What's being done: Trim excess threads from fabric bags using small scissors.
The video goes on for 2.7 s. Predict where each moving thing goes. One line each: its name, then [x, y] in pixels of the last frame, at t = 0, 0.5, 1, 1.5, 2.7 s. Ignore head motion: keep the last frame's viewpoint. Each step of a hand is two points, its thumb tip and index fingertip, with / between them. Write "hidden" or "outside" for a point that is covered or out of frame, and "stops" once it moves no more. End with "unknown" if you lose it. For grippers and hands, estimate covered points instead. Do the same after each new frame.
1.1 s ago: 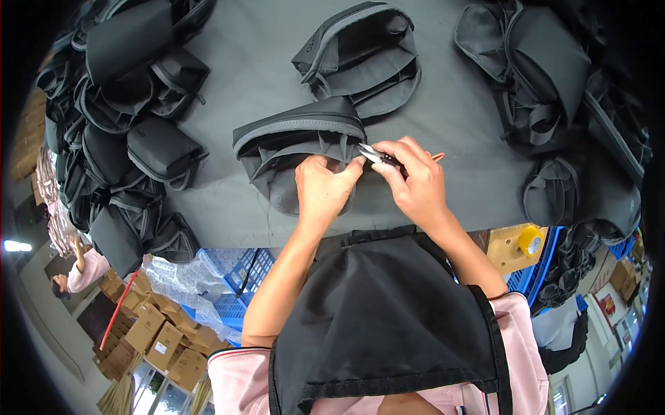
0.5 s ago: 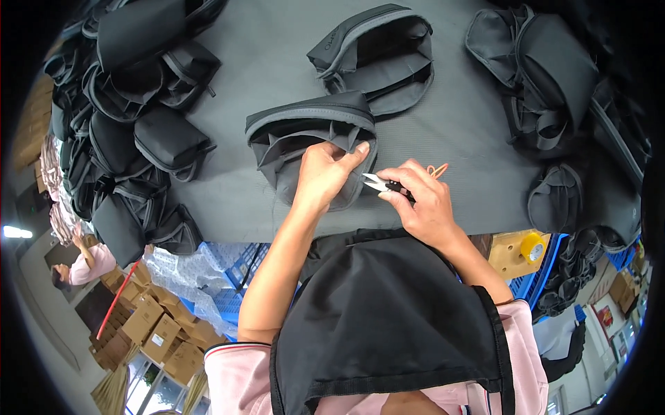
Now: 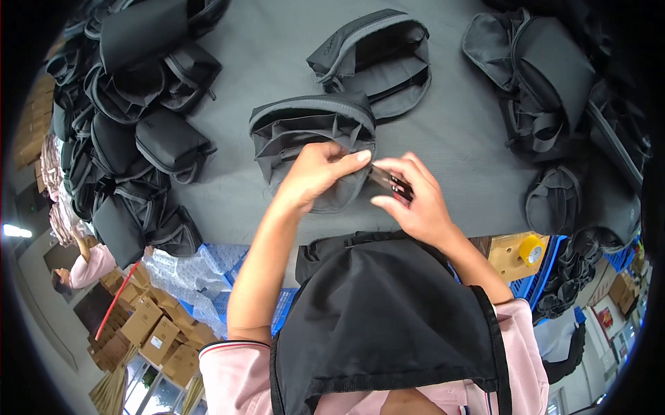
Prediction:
dark gray zippered fabric pouch: [310, 145] [314, 154] [324, 158] [323, 159] [330, 191]
small black thread snips: [393, 183] [376, 170] [405, 191] [405, 192] [389, 195]
left hand: [364, 160]/[352, 159] [347, 189]/[340, 176] [374, 197]/[371, 182] [375, 202]/[367, 187] [363, 208]/[363, 189]
right hand: [378, 193]/[376, 172] [367, 178]/[370, 167] [400, 197]/[404, 176] [398, 199]/[401, 184] [383, 203]/[386, 188]

